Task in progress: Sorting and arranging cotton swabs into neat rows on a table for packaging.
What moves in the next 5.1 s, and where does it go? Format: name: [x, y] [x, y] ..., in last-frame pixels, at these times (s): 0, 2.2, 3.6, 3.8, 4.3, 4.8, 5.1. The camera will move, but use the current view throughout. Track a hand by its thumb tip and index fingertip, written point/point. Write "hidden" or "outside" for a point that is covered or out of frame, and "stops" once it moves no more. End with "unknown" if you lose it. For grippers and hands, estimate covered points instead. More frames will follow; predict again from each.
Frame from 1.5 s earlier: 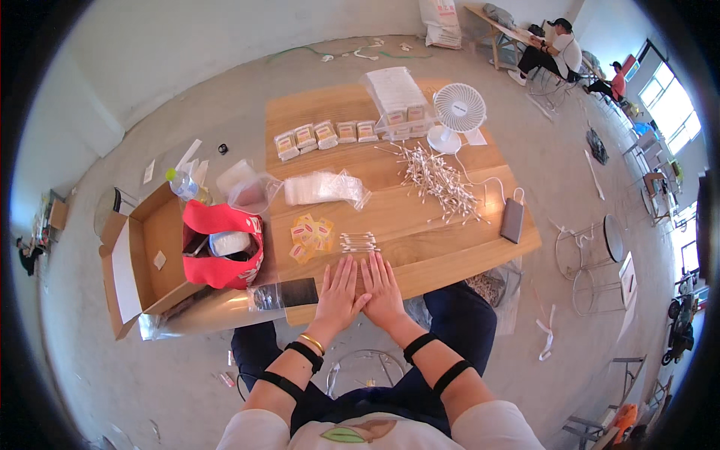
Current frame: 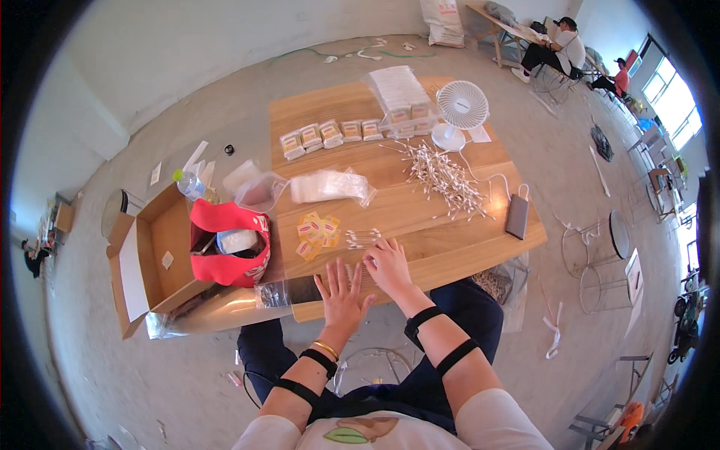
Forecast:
left hand: [373, 295]/[357, 264] [306, 250]/[281, 254] [361, 301]/[352, 271] [363, 301]/[354, 270] [345, 306]/[341, 288] stops
right hand: [367, 259]/[369, 259] [356, 295]/[368, 259] stops

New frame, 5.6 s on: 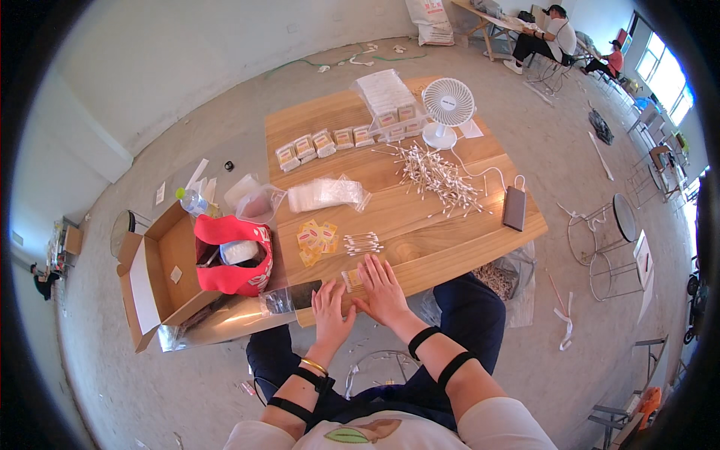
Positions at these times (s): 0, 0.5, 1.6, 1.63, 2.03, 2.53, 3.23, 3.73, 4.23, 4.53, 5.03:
bunch of cotton swabs: [353, 279] [353, 279] [356, 277] [357, 277] [321, 292] [303, 293] hidden hidden hidden hidden hidden
bunch of cotton swabs: [362, 243] [362, 243] [362, 243] [362, 243] [362, 243] [362, 243] [362, 243] [366, 242] [365, 244] [365, 262] [369, 277]
clear labeled cotton swab bag: [276, 300] [276, 300] [276, 300] [276, 300] hidden hidden [293, 299] [278, 301] stops
left hand: [352, 308]/[343, 285] [355, 304]/[342, 283] [363, 296]/[347, 270] [359, 295]/[345, 270] [300, 298]/[286, 295] [296, 295]/[292, 296] [277, 289]/[280, 294] [310, 295]/[301, 285] [373, 266]/[359, 236] [374, 284]/[358, 252] [371, 297]/[351, 268]

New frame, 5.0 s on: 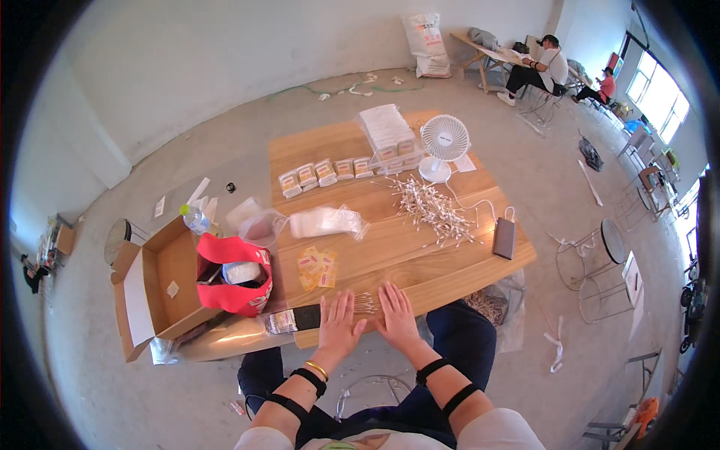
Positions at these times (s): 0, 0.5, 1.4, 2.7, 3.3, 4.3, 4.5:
bunch of cotton swabs: [366, 303] [350, 305] [359, 303] [362, 303] [354, 305] [319, 313] [311, 315]
left hand: [367, 322]/[348, 293] [359, 319]/[334, 292] [364, 324]/[348, 294] [367, 323]/[352, 295] [360, 320]/[337, 293] [266, 317]/[263, 317] [270, 307]/[278, 317]
right hand: [372, 318]/[381, 288] [353, 319]/[360, 289] [390, 291]/[390, 277] [369, 313]/[374, 288] [358, 319]/[366, 288] [323, 324]/[328, 295] [317, 326]/[319, 297]

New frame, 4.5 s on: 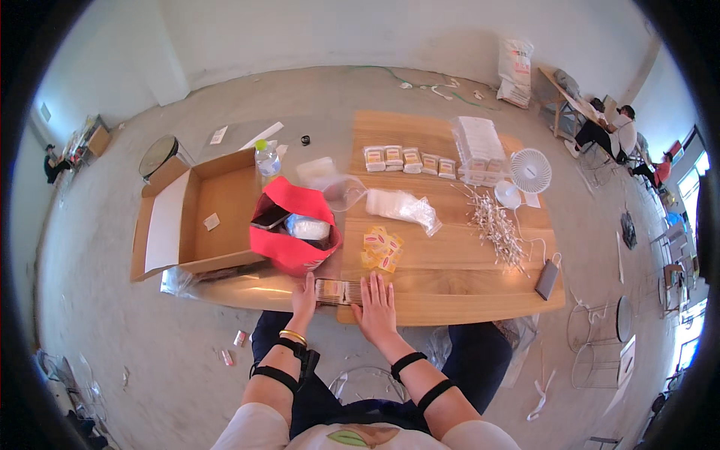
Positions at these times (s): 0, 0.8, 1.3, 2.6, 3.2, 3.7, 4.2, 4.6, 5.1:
left hand: [308, 271]/[309, 283] [313, 271]/[317, 280] [316, 273]/[318, 279] [390, 318]/[388, 307] [421, 296]/[423, 268] stops
right hand: [352, 305]/[364, 277] [330, 306]/[350, 275] unknown

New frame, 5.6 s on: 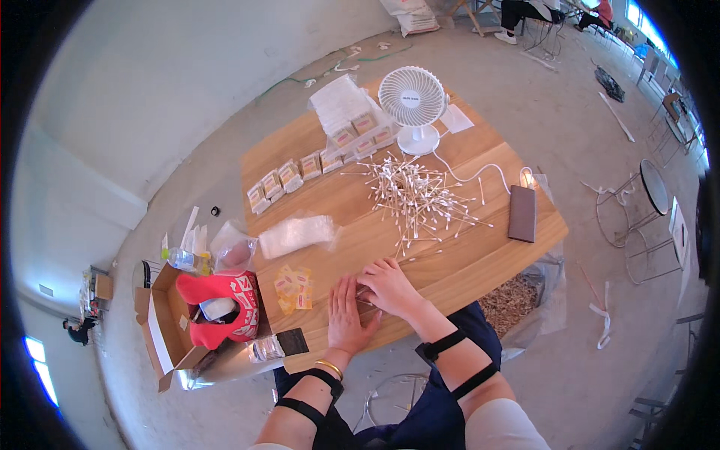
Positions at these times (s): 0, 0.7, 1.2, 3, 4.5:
bunch of cotton swabs: [364, 296] [373, 281] [379, 283] stops
left hand: [378, 313]/[351, 279] [378, 315]/[360, 279] [380, 314]/[369, 279] [379, 314]/[367, 281] [380, 314]/[362, 279]
right hand: [366, 295]/[363, 286] [405, 257]/[396, 241] [421, 246]/[404, 238] [394, 253]/[391, 247] [411, 244]/[401, 228]

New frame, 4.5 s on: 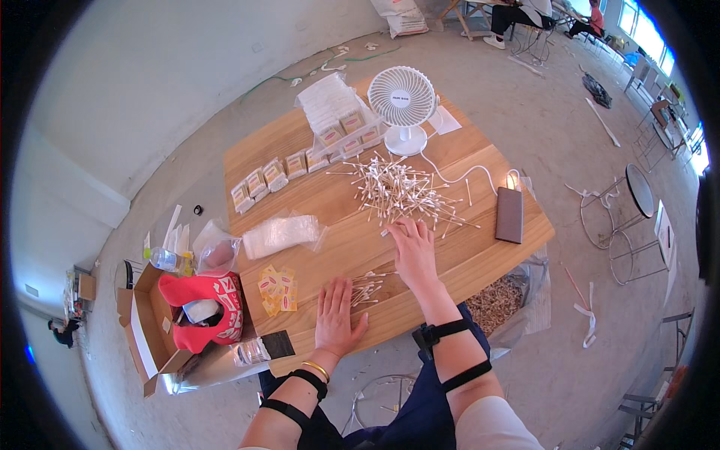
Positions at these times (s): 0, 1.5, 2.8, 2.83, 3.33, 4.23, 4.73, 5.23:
bunch of cotton swabs: [364, 289] [360, 296] [362, 292] [361, 292] [351, 296] [337, 276] [342, 286] [339, 289]
left hand: [366, 316]/[348, 280] [365, 314]/[346, 280] [365, 315]/[344, 279] [364, 315]/[343, 279] [355, 313]/[345, 282] [337, 295]/[319, 267] [367, 311]/[332, 280] [365, 329]/[338, 293]
right hand: [397, 245]/[387, 229] [362, 274]/[359, 270] [366, 265]/[365, 263] [367, 262]/[366, 260] [348, 263]/[339, 262] [368, 240]/[357, 244] stops

